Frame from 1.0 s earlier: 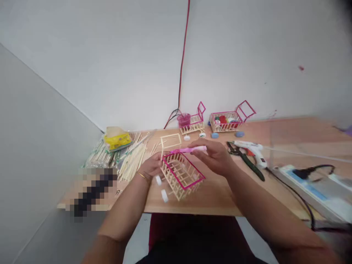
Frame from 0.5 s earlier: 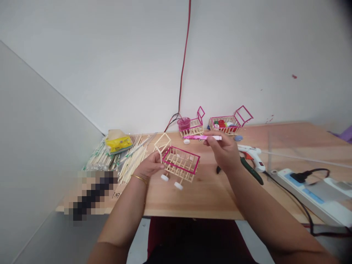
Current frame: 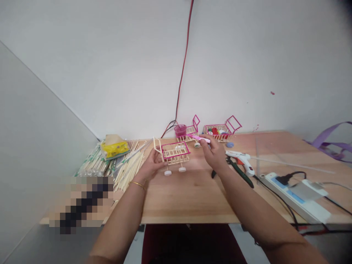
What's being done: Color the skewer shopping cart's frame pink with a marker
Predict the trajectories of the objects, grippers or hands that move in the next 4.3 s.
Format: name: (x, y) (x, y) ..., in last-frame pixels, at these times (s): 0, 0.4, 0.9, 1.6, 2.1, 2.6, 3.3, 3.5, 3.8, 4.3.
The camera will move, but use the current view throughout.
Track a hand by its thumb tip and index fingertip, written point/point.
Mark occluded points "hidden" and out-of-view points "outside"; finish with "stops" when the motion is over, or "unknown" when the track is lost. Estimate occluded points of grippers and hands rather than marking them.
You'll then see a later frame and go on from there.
skewer shopping cart with pink rim and white wheels: (175, 154) (174, 155) (176, 157) (176, 157) (177, 158) (184, 168) stops
pink and white brush marker: (200, 139) (186, 126) (179, 126) (181, 128) (187, 138) (189, 145) (186, 152) (186, 152) (188, 145) (187, 151)
left hand: (168, 164)/(164, 147) (168, 164)/(166, 148) (167, 166)/(168, 150) (166, 163)/(168, 150) (166, 165)/(169, 151) (169, 173)/(175, 156) stops
right hand: (203, 140)/(199, 137) (184, 125)/(184, 124) (179, 126)/(180, 127) (180, 127)/(180, 128) (193, 138)/(191, 136) (196, 146)/(194, 144) (192, 153)/(189, 150) (191, 152)/(189, 149) (195, 146)/(192, 145) (193, 152)/(190, 150)

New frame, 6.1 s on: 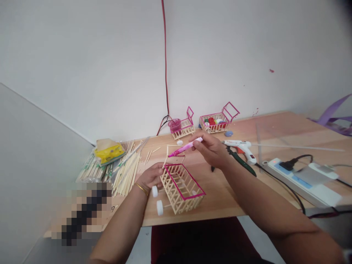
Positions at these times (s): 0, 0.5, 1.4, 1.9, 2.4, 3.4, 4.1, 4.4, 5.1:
pink and white brush marker: (186, 147) (189, 147) (190, 147) (192, 145) (195, 144) (188, 147) stops
left hand: (163, 171)/(174, 171) (159, 170)/(169, 168) (161, 171)/(171, 171) (159, 172)/(171, 169) (158, 172)/(170, 164) (161, 173)/(174, 171) (161, 173)/(176, 170) (162, 173)/(175, 169) (161, 173)/(174, 167)
right hand: (194, 142)/(189, 142) (195, 141)/(193, 142) (195, 141)/(193, 143) (197, 138)/(196, 141) (199, 136)/(199, 139) (193, 141)/(191, 143) (192, 143)/(189, 143) (193, 143)/(189, 143) (194, 143)/(191, 144)

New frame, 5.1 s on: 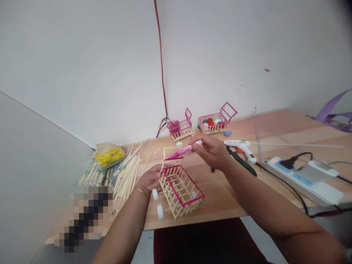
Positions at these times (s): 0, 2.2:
skewer shopping cart with pink rim and white wheels: (179, 189) (169, 177)
left hand: (161, 175)/(174, 169) (150, 166)/(165, 158)

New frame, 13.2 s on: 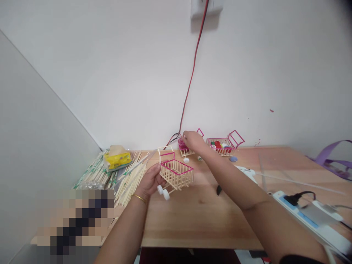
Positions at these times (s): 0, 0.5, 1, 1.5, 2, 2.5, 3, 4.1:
skewer shopping cart with pink rim and white wheels: (176, 175) (179, 176) (185, 184) (188, 187) (187, 187) (188, 182) (188, 180) (186, 178)
pink and white brush marker: (183, 137) (193, 140) (189, 162) (188, 165) (190, 162) (191, 161) (189, 164) (187, 166)
left hand: (161, 166)/(169, 162) (164, 169)/(171, 165) (171, 175)/(177, 171) (173, 176)/(179, 173) (173, 176)/(179, 172) (174, 176)/(178, 169) (174, 175)/(178, 169) (175, 173)/(176, 164)
right hand: (183, 137)/(184, 137) (194, 140)/(194, 139) (198, 164)/(194, 161) (196, 167)/(192, 164) (197, 165)/(193, 163) (201, 165)/(196, 162) (199, 168)/(195, 164) (199, 170)/(193, 168)

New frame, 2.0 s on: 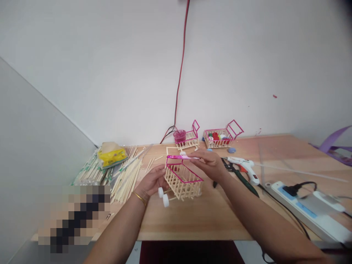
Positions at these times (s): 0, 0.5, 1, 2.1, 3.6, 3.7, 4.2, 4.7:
skewer shopping cart with pink rim and white wheels: (182, 181) (183, 177) (183, 175) (180, 173) (177, 161) (177, 161) (171, 158) (165, 152)
pink and white brush marker: (184, 157) (185, 155) (182, 159) (180, 161) (182, 158) (182, 158) (179, 160) (178, 163)
left hand: (167, 171)/(174, 167) (168, 171)/(173, 164) (168, 171)/(172, 163) (168, 169)/(170, 159) (167, 167)/(164, 156) (167, 166)/(163, 155) (166, 165)/(161, 154) (164, 164)/(157, 153)
right hand: (191, 160)/(187, 157) (194, 159)/(190, 156) (193, 163)/(188, 159) (192, 165)/(186, 163) (195, 164)/(188, 161) (194, 164)/(188, 160) (191, 168)/(185, 165) (188, 170)/(183, 166)

